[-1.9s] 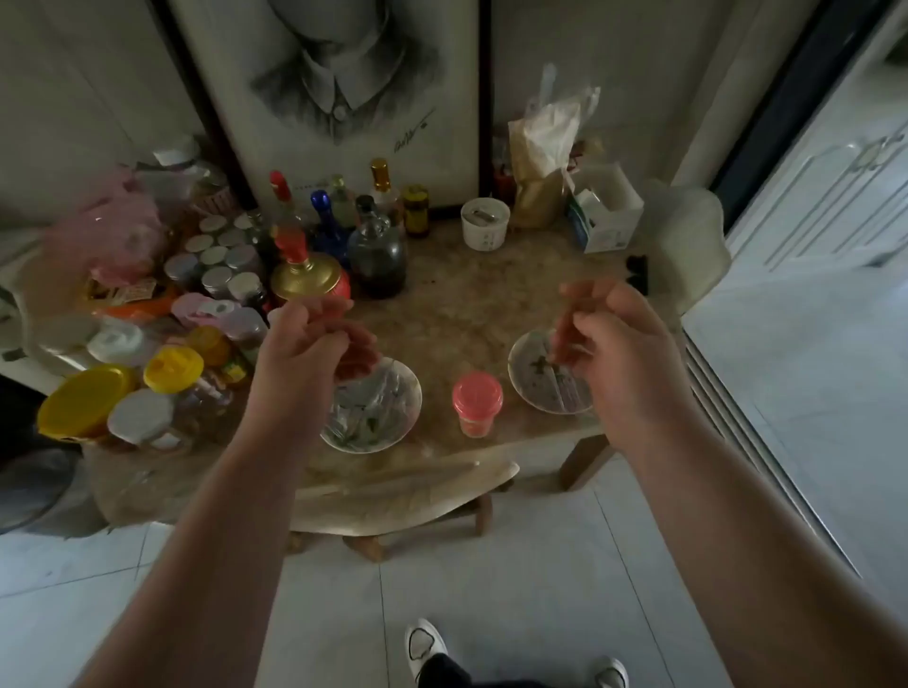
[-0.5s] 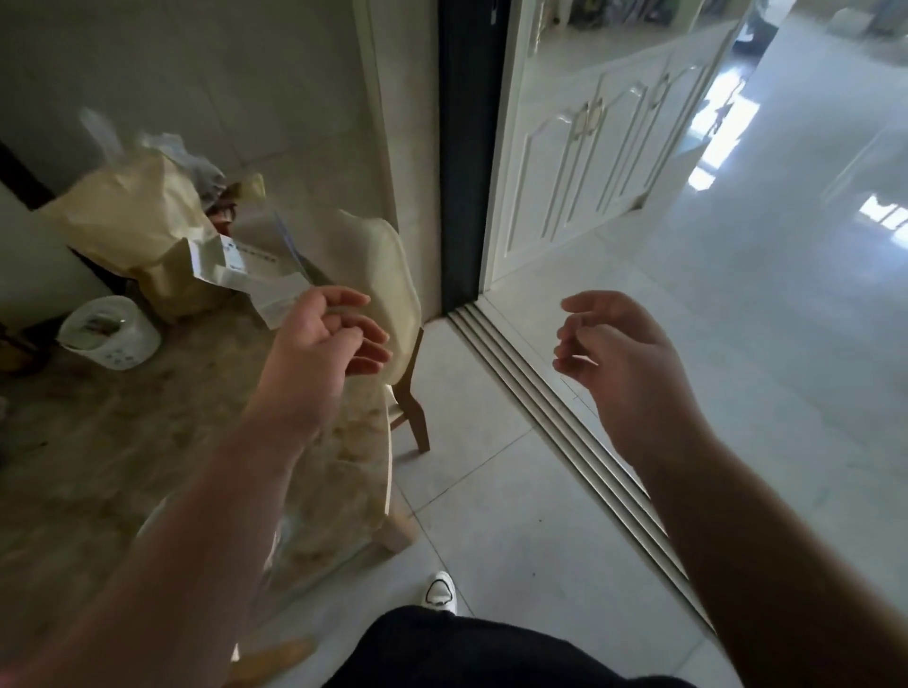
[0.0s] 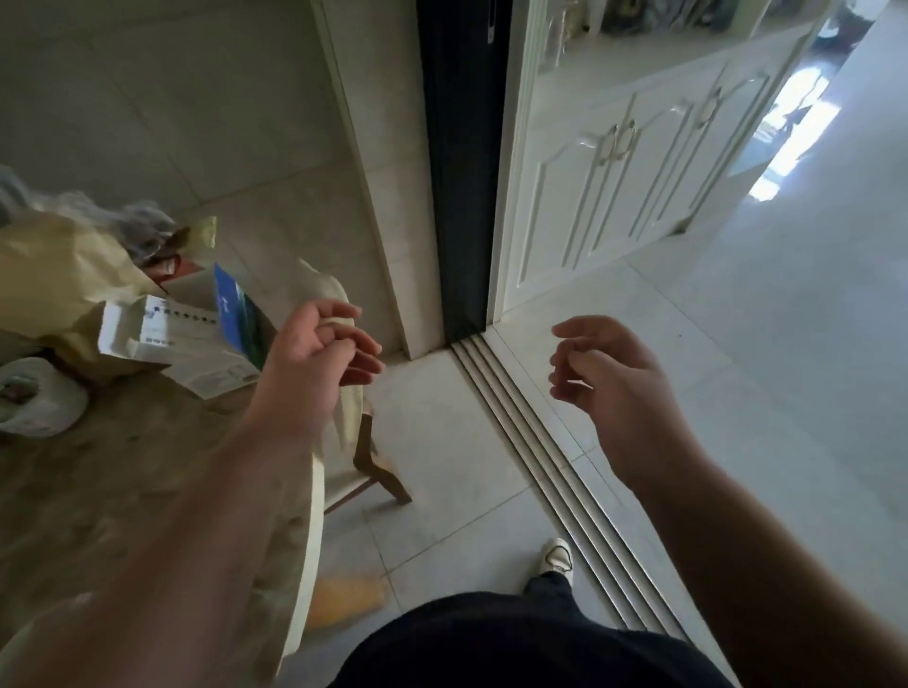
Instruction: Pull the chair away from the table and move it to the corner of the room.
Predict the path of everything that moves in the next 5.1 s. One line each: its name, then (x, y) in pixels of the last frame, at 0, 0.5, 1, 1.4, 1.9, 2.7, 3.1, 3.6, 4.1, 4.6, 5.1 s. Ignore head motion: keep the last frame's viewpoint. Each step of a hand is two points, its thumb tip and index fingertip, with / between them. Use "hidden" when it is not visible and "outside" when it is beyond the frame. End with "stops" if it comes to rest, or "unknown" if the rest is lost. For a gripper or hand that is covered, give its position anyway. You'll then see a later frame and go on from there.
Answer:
cream chair with wooden legs: (349, 409) (349, 409) (349, 409) (349, 409) (329, 353) (336, 354) (341, 344) (415, 324) (562, 363) (638, 571) outside
left hand: (344, 342)/(357, 320) (323, 297)/(322, 271) (218, 329)/(210, 310) (259, 401)/(239, 389) (351, 431)/(363, 433) (342, 421)/(355, 428) (358, 410)/(365, 418) (469, 377)/(476, 396) (649, 424)/(637, 423) (798, 638)/(768, 614) outside
right hand: (575, 365)/(554, 336) (484, 228)/(459, 219) (315, 217)/(295, 217) (263, 261)/(250, 271) (288, 288)/(290, 293) (291, 310)/(301, 311) (301, 293)/(307, 294) (381, 256)/(391, 264) (494, 287)/(491, 293) (530, 487)/(525, 484) outside

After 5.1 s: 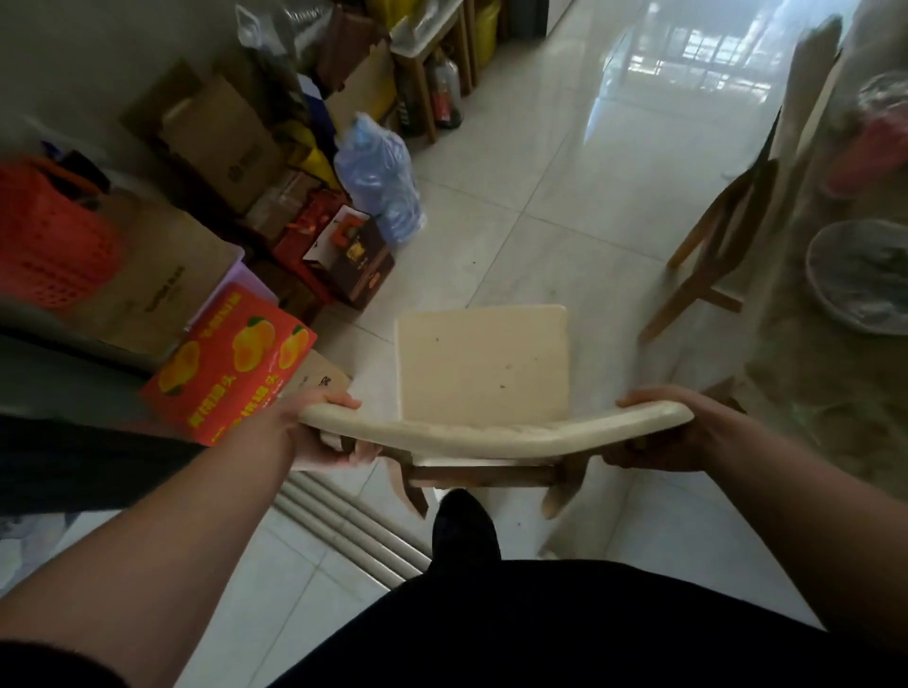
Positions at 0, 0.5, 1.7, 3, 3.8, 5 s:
cream chair with wooden legs: (485, 411) (466, 224) (447, 120) (388, 118) (355, 103) (341, 98)
left hand: (364, 414)/(371, 432) (377, 210)/(380, 238) (429, 59)/(421, 72) (341, 95)/(344, 95) (317, 68)/(324, 70) (299, 50)/(307, 49)
right hand: (614, 417)/(618, 428) (571, 248)/(569, 281) (456, 171)/(448, 190) (387, 180)/(384, 190) (342, 158)/(329, 152) (307, 147)/(284, 150)

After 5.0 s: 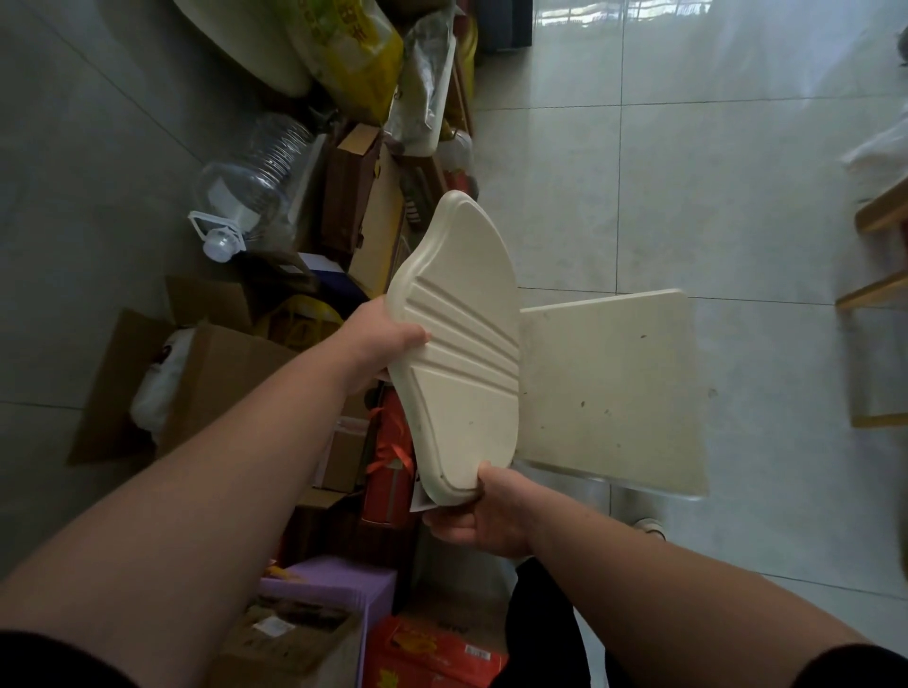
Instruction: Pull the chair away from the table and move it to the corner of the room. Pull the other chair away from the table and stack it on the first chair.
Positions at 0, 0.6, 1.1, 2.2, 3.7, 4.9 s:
cream chair with wooden legs: (880, 333) (880, 333) (880, 333) (880, 333) outside outside
left hand: (429, 338)/(422, 312) (413, 345)/(384, 314) (455, 416)/(476, 384) outside outside outside
right hand: (472, 470)/(435, 490) (515, 468)/(497, 478) (906, 494)/(862, 456) outside outside outside

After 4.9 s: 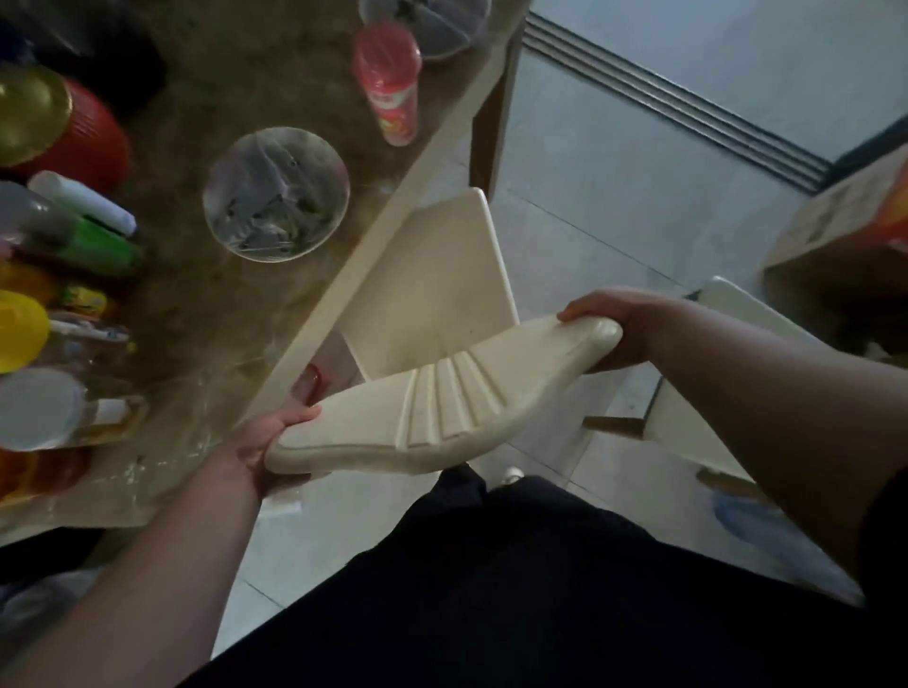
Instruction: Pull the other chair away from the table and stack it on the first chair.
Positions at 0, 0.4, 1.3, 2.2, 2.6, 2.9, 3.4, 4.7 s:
cream chair with wooden legs: (440, 362) (516, 466) outside outside outside outside outside outside
left hand: (322, 411)/(332, 408) (393, 510)/(395, 525) outside outside outside outside outside outside
right hand: (557, 327)/(564, 338) (680, 519)/(675, 524) outside outside outside outside outside outside

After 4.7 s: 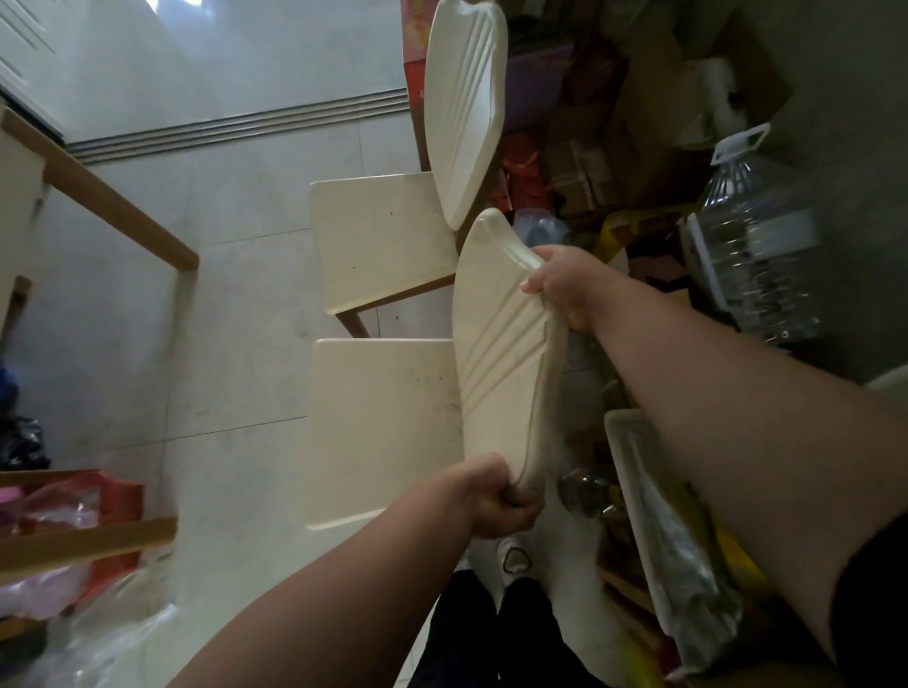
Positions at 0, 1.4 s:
cream chair with wooden legs: (447, 404) (468, 418)
left hand: (518, 494)/(539, 476) (538, 506)/(552, 510)
right hand: (525, 289)/(516, 268) (557, 307)/(551, 279)

